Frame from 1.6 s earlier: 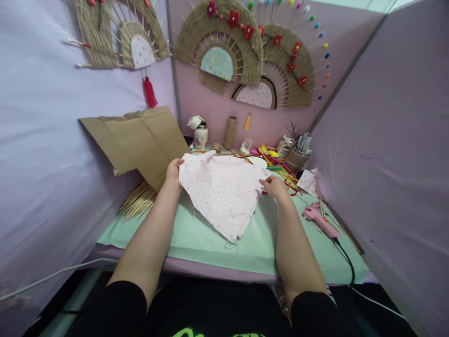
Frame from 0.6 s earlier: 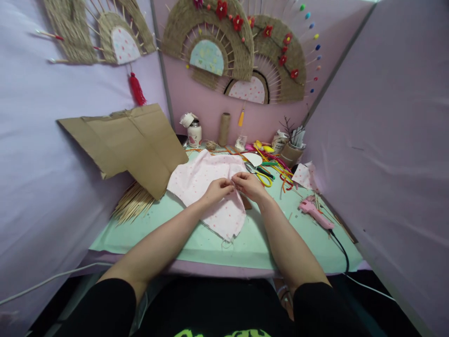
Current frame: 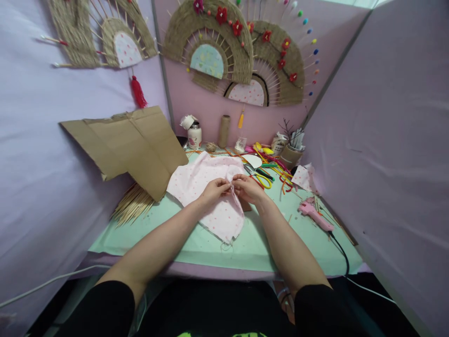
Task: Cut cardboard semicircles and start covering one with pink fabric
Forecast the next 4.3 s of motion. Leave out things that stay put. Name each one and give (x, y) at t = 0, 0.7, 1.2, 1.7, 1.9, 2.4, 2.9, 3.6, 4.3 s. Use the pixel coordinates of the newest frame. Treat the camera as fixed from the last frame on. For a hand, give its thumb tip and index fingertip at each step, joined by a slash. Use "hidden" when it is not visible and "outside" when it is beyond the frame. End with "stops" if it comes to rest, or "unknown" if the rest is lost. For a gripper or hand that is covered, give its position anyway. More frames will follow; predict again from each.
pink dotted fabric sheet: (209, 194) (207, 185) (197, 169) (188, 154) (193, 148) (222, 130) (234, 174) (226, 194) (225, 202)
crumpled pink dotted fabric piece: hidden (233, 182) (268, 173) (285, 168) (291, 167) stops
left hand: (234, 183)/(229, 185) (211, 153)/(212, 155) unknown
right hand: (231, 183)/(235, 178) (243, 162)/(245, 158) unknown

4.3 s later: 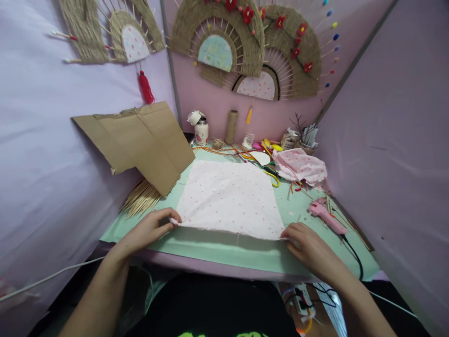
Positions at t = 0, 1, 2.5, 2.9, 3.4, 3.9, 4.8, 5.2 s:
pink dotted fabric sheet: (230, 198) (228, 191) (220, 183) (216, 180) (226, 187) stops
brown cardboard semicircle: (240, 202) (240, 202) (240, 202) (237, 202) (329, 192) (255, 203) (257, 206) (259, 205)
left hand: (176, 222)/(179, 223) (185, 193)/(182, 179) (260, 182)/(261, 177) (228, 160)/(232, 160) (275, 235)/(280, 220) (234, 229)/(235, 209) (238, 227)/(239, 204) (244, 221)/(246, 210)
right hand: (290, 240)/(283, 242) (270, 196)/(274, 191) (271, 178)/(272, 175) (240, 215)/(240, 186) (317, 203)/(342, 183) (256, 214)/(262, 189) (273, 213)/(270, 198) (278, 222)/(274, 224)

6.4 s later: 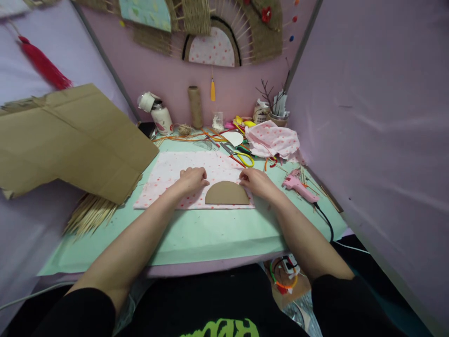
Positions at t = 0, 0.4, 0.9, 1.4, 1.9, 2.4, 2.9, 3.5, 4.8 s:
left hand: (207, 182)/(205, 180) (205, 180)/(204, 180) (207, 186)/(210, 177) (211, 205)/(210, 185) (214, 208)/(215, 188) (213, 209)/(216, 192) (222, 199)/(227, 191) (230, 199)/(235, 192) (227, 200)/(231, 191)
right hand: (242, 181)/(240, 179) (242, 179)/(242, 180) (238, 185)/(238, 178) (232, 204)/(230, 185) (240, 204)/(234, 185) (238, 202)/(234, 184) (259, 202)/(252, 196) (254, 210)/(247, 207) (254, 210)/(250, 208)

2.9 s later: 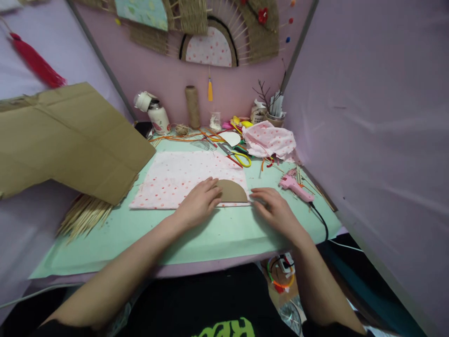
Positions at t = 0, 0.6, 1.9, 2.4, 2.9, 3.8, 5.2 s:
left hand: (219, 199)/(224, 191) (227, 200)/(232, 192) (224, 200)/(228, 191) (225, 199)/(228, 191) (225, 199)/(229, 191) (225, 199)/(229, 191) (201, 220)/(205, 199)
right hand: (256, 202)/(249, 196) (250, 210)/(244, 207) (251, 210)/(246, 208) (259, 200)/(258, 201) (268, 196)/(266, 199) (257, 186)/(253, 190) (236, 207)/(228, 199)

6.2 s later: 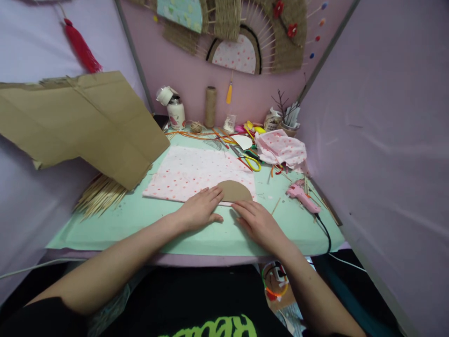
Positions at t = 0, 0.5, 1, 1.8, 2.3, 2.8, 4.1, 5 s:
brown cardboard semicircle: (234, 192) (231, 191) (259, 154) stops
left hand: (224, 218)/(225, 194) (230, 224)/(232, 203) (217, 226)/(219, 211) (202, 190)/(211, 186) (201, 192)/(211, 187) (203, 192)/(212, 186) (203, 192)/(211, 187) (169, 171)/(169, 160)
right hand: (239, 217)/(232, 206) (236, 217)/(230, 207) (249, 217)/(247, 211) (257, 169)/(255, 169) (245, 164)/(248, 164) (243, 162)/(246, 160) (229, 186)/(230, 181) (224, 226)/(223, 196)

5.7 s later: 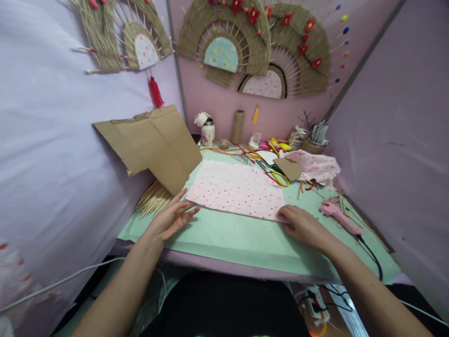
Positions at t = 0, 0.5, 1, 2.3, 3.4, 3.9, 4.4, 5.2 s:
pink dotted fabric sheet: (237, 190) (236, 191) (246, 175) (240, 216) (244, 200) (246, 199) (243, 196) (246, 196)
red and yellow scissors: (276, 177) (276, 177) (276, 177) (276, 177) hidden hidden (308, 264) (292, 299)
left hand: (192, 203)/(188, 189) (195, 195)/(185, 186) (209, 150)/(206, 143) (216, 164)/(216, 161) (222, 199)/(220, 189) (229, 229)/(230, 220) (241, 240)/(244, 235) (251, 237)/(253, 239)
right hand: (289, 224)/(278, 219) (290, 223)/(278, 217) (296, 188)/(294, 188) (246, 184)/(245, 182) unknown

